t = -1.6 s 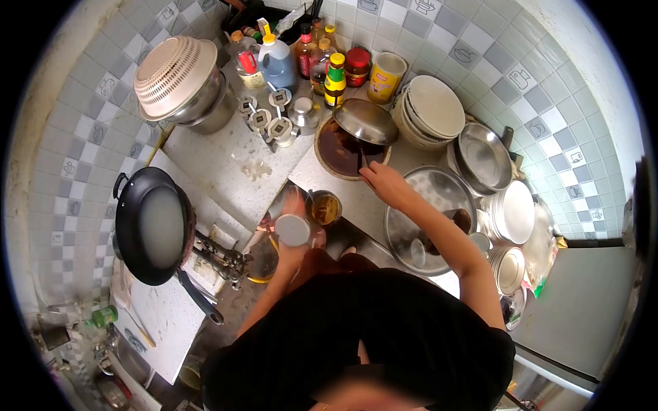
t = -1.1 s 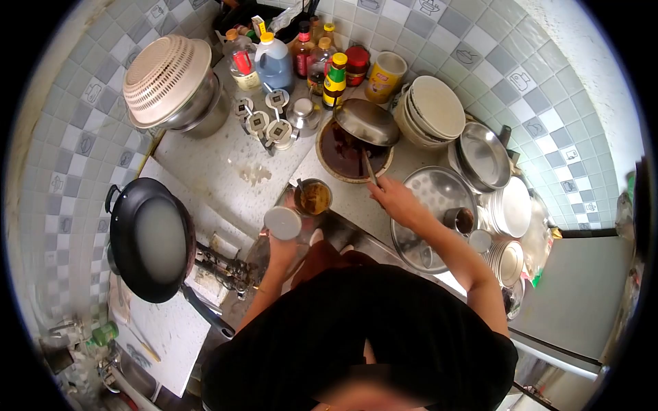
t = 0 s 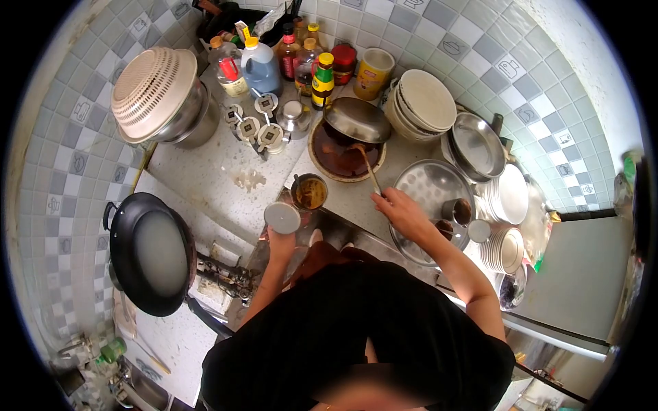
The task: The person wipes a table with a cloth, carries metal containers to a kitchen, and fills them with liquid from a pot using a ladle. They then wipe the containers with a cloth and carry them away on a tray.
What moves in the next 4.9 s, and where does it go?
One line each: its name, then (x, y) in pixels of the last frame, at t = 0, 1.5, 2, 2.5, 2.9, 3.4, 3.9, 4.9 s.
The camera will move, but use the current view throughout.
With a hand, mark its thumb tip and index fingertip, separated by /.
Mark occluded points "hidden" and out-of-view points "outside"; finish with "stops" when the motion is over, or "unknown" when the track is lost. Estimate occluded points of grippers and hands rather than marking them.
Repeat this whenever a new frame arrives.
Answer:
long metal ladle: (370, 172) (375, 165) (376, 158) (374, 152) (371, 158) (360, 168) (356, 173) (380, 158)
small metal container with hinged lid: (309, 192) (307, 181) (315, 173) (329, 163) (328, 161) (327, 157) (327, 156) (329, 151)
left hand: (293, 217)/(296, 210) (298, 204)/(297, 198) (300, 197)/(300, 188) (313, 183)/(312, 171) (311, 180)/(311, 172) (312, 176)/(311, 170) stops
right hand: (379, 208)/(375, 195) (407, 156)/(394, 159) (419, 151)/(405, 153) (417, 147)/(398, 148) (400, 165)/(387, 163) (381, 201)/(372, 188) (377, 224)/(366, 206) (413, 190)/(399, 179)

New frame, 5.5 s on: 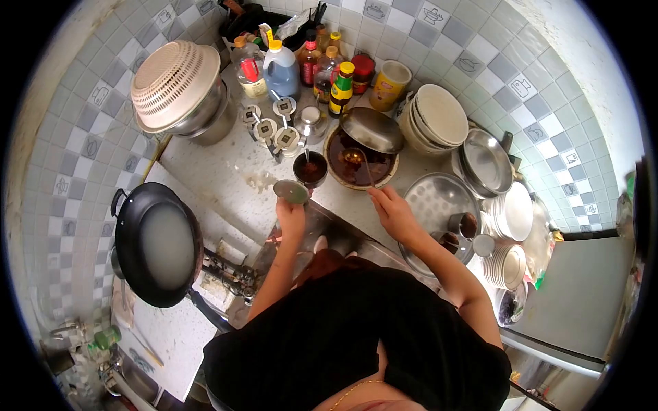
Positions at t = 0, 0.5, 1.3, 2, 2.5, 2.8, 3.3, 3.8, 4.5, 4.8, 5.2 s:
long metal ladle: (369, 175) (376, 180) (373, 179) (386, 174) (387, 176) (389, 175) (388, 173) (388, 175) (366, 187) (365, 187) (372, 185)
small metal container with hinged lid: (309, 169) (309, 171) (312, 171) (314, 172) (316, 173) (319, 174) (317, 174) (321, 173) (334, 171) stops
left hand: (301, 194)/(301, 187) (296, 197)/(297, 189) (299, 196)/(300, 190) (299, 197)/(299, 189) (301, 198)/(303, 191) (302, 198)/(304, 192) (301, 200)/(303, 192) (305, 200)/(305, 191) (317, 195)/(317, 183) stops
right hand: (375, 199)/(371, 189) (390, 178)/(383, 179) (383, 193)/(379, 188) (405, 179)/(395, 178) (417, 173)/(404, 175) (418, 174)/(406, 175) (407, 184)/(398, 182) (415, 178)/(403, 178) (384, 225)/(379, 212) (382, 236)/(376, 222) (391, 231)/(382, 219)

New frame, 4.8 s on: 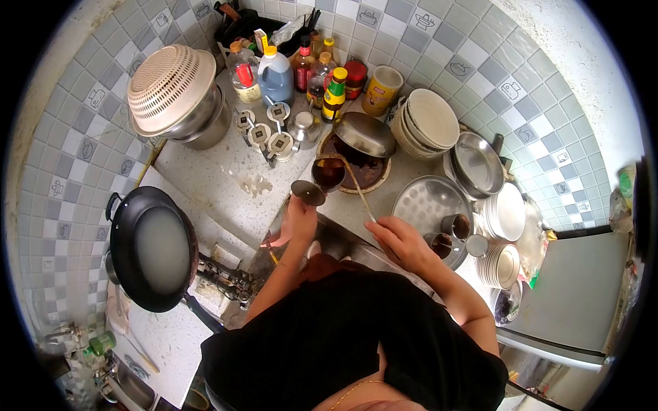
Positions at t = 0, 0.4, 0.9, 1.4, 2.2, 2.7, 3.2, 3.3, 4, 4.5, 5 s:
long metal ladle: (359, 189) (365, 187) (387, 179) (358, 180) (362, 193) stops
small metal container with hinged lid: (327, 176) (329, 176) (325, 175) (316, 177) (348, 192) (352, 192) (355, 192) (357, 194) (391, 203) (423, 204) (424, 203)
small metal spoon: (311, 164) (311, 164) (311, 164) (311, 164) (355, 178) (366, 188) (366, 201) (371, 199) (447, 201) stops
left hand: (310, 196)/(311, 191) (314, 195)/(313, 189) (313, 196)/(313, 186) (302, 200)/(301, 191) (327, 213)/(329, 203) (324, 214)/(330, 194) (331, 212)/(331, 202) (330, 212)/(335, 197) (361, 217)/(371, 207) (406, 211)/(411, 207) (406, 207)/(403, 198)
right hand: (376, 237)/(370, 223) (385, 232)/(376, 220) (408, 198)/(399, 193) (363, 209)/(359, 195) (360, 178)/(361, 171) (373, 188)/(376, 184) (372, 202)/(376, 197) (377, 197)/(381, 192) (428, 206)/(431, 198) (488, 274)/(492, 266) (472, 273)/(474, 266)

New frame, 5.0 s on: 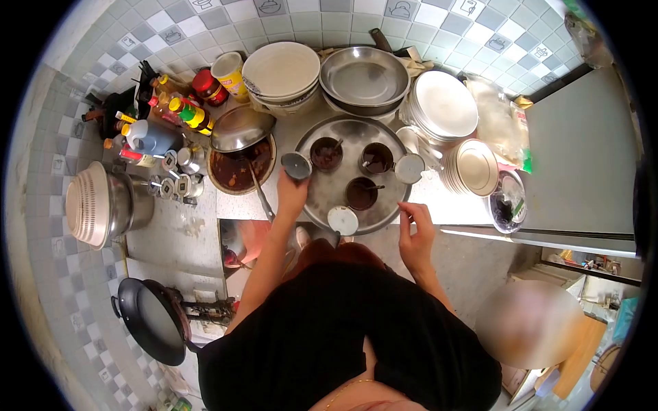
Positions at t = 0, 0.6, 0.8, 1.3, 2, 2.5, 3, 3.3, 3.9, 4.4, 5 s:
long metal ladle: (258, 188) (258, 188) (258, 188) (258, 188) (258, 188) (252, 182) (248, 176) (244, 176) (249, 172) (243, 179) (238, 183)
small metal container with hinged lid: (361, 193) (361, 193) (361, 193) (362, 193) (254, 213) (195, 226) (187, 217) (181, 218) (180, 215) stops
left hand: (307, 172)/(301, 164) (309, 170)/(305, 146) (317, 211)/(320, 199) (342, 217)/(343, 201) (271, 246)/(255, 223) (217, 250)/(206, 241) (207, 242)/(198, 232) (202, 239)/(195, 230) (199, 237)/(195, 228) (203, 232)/(200, 223) (204, 235)/(195, 226)
right hand: (405, 212)/(402, 202) (407, 211)/(406, 202) (394, 214)/(394, 203) (392, 210)/(390, 199) (306, 206)/(299, 191) (255, 213)/(246, 202) (246, 192)/(241, 179) (248, 202)/(239, 188) (244, 182)/(246, 176) (241, 189)/(238, 179) (240, 205)/(235, 193)

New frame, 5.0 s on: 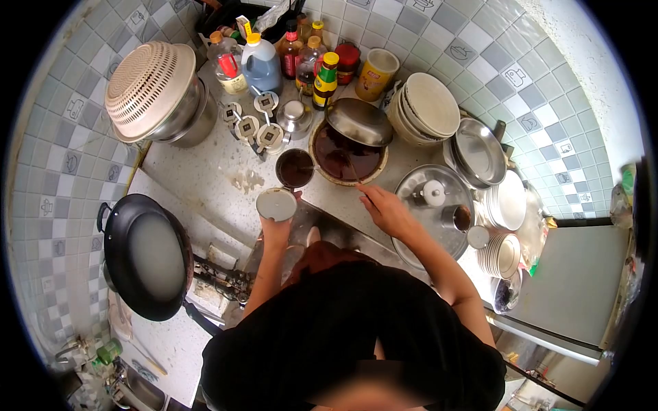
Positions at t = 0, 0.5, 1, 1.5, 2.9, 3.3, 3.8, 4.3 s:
long metal ladle: (356, 175) (361, 179) (370, 175) (371, 179) (367, 176) (360, 178) (371, 173) (367, 184)
small metal container with hinged lid: (294, 169) (297, 168) (298, 166) (301, 163) (329, 161) (329, 160) (329, 160) (300, 158)
left hand: (291, 203)/(288, 190) (293, 202)/(290, 188) (293, 199)/(289, 185) (299, 195)/(292, 183) (316, 185)/(318, 177) (314, 182)/(320, 178) (315, 183)/(317, 176) (293, 186)/(289, 175)
right hand: (362, 198)/(360, 184) (372, 191)/(367, 183) (396, 169)/(383, 170) (404, 177)/(390, 177) (386, 214)/(381, 193) (380, 231)/(374, 208) (392, 217)/(388, 196) (377, 203)/(372, 190)

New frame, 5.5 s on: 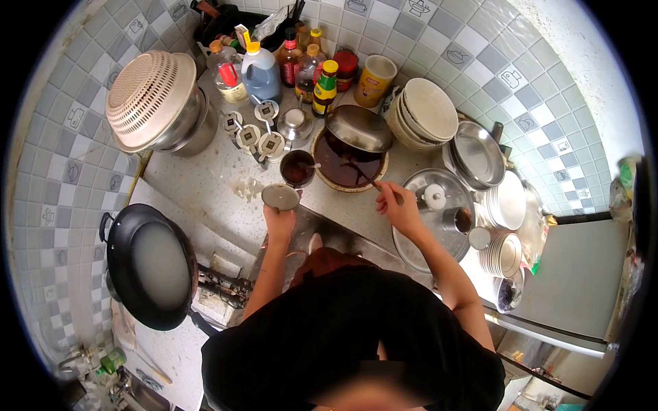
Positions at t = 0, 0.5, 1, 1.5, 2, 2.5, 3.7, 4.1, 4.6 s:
long metal ladle: (368, 178) (370, 181) (367, 184) (367, 184) (364, 187) (368, 186) (358, 189) (375, 188) (380, 185)
small metal container with hinged lid: (297, 169) (296, 170) (296, 171) (299, 172) (301, 172) (301, 172) (323, 171) (322, 171) (305, 171)
left hand: (288, 198)/(287, 186) (288, 197)/(286, 186) (289, 198)/(288, 188) (291, 198)/(292, 190) (293, 199)/(292, 189) (291, 201)/(294, 191) (305, 197)/(305, 189) (309, 196)/(309, 185) (297, 199)/(295, 188)
right hand: (383, 185)/(375, 184) (394, 176)/(381, 178) (398, 178)/(388, 179) (396, 181)/(385, 181) (373, 205)/(366, 194) (379, 203)/(373, 192) (377, 240)/(371, 221) (389, 227)/(386, 207) (402, 203)/(393, 194)

